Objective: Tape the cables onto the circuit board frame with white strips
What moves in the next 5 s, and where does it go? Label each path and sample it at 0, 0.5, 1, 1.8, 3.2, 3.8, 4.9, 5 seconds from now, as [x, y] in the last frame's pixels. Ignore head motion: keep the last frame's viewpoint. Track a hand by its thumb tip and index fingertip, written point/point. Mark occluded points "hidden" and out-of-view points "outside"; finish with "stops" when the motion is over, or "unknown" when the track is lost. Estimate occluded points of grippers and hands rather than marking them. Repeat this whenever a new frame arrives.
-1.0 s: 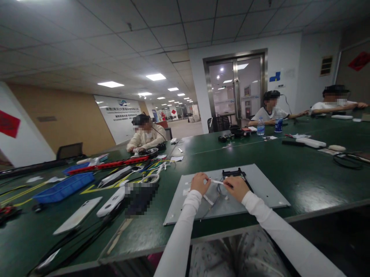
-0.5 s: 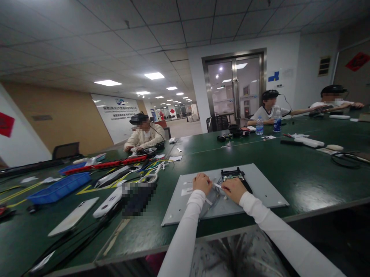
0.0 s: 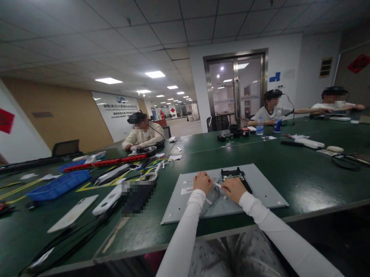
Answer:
white tape strip: [217, 185] [218, 185] [219, 175] [251, 170] [227, 176] [209, 179] [209, 186] [208, 186]
left hand: [211, 181]/[211, 182] [211, 181]/[210, 182] [215, 183]/[213, 176] [225, 195]/[228, 189] [195, 184]/[191, 180] [197, 178]/[198, 180] [201, 188]/[205, 188] [201, 188]/[206, 188]
right hand: [224, 188]/[223, 189] [224, 187]/[223, 188] [228, 179]/[225, 179] [260, 176]/[260, 172] [235, 175]/[235, 175] [219, 182]/[217, 182] [215, 186]/[214, 187] [214, 186]/[214, 187]

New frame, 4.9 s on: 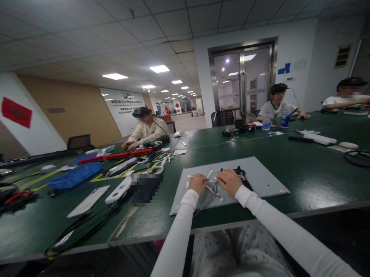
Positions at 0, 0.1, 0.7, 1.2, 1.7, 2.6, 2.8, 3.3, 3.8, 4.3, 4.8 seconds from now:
white tape strip: [213, 179] [213, 179] [214, 182] [214, 182] [215, 183] [214, 184] [215, 184] [215, 185] stops
right hand: [219, 179]/[218, 180] [219, 179]/[218, 180] [220, 183]/[219, 184] [222, 186]/[221, 187] [223, 189]/[221, 189] [223, 192]/[222, 191] [224, 191]/[223, 192] [226, 191]/[223, 192] [226, 188]/[225, 190] stops

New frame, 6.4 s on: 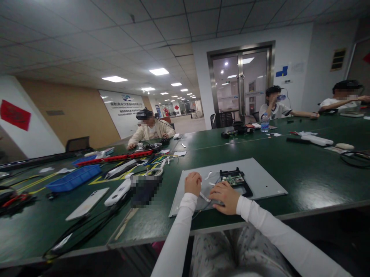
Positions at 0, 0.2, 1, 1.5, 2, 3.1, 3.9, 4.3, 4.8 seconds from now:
white tape strip: [205, 197] [205, 197] [207, 186] [227, 175] [237, 181] [239, 185] [247, 182] stops
right hand: [215, 207]/[209, 200] [217, 208]/[212, 206] [220, 198]/[211, 191] [237, 176]/[234, 174] [250, 175]/[249, 171] [257, 176]/[257, 176] [260, 175]/[259, 177] [258, 173]/[257, 176] [254, 175]/[257, 179]

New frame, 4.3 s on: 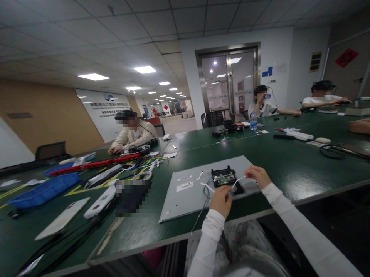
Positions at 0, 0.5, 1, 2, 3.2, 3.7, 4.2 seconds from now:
white tape strip: [238, 181] [236, 183] [237, 187] [237, 187] [240, 186] [237, 195] [237, 195]
left hand: [227, 197]/[233, 189] [230, 198]/[235, 192] [234, 196]/[235, 191] [234, 196]/[236, 191] [230, 195]/[230, 196] [196, 187]/[191, 180] [188, 186]/[185, 180]
right hand: [248, 171]/[247, 174] [244, 174]/[247, 178] [243, 180]/[244, 179] [243, 183]/[241, 180] [254, 179]/[245, 173] [253, 175]/[253, 170] [250, 166]/[249, 165]

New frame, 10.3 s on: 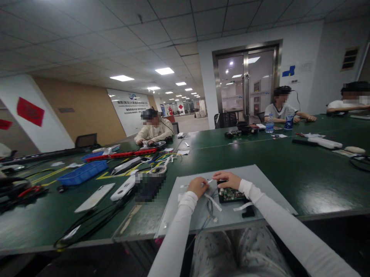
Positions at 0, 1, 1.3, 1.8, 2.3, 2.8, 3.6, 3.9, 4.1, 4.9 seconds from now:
white tape strip: [210, 181] [218, 173] [220, 175] [217, 175] [219, 180] stops
left hand: [208, 186]/[208, 185] [205, 181]/[207, 180] [208, 180]/[208, 179] [210, 182]/[210, 181] [211, 187]/[212, 186] [212, 188]/[213, 188] stops
right hand: [219, 188]/[212, 179] [227, 170]/[226, 165] [227, 171]/[225, 165] [226, 172]/[224, 167] [225, 174]/[224, 173] [227, 175]/[225, 174] stops

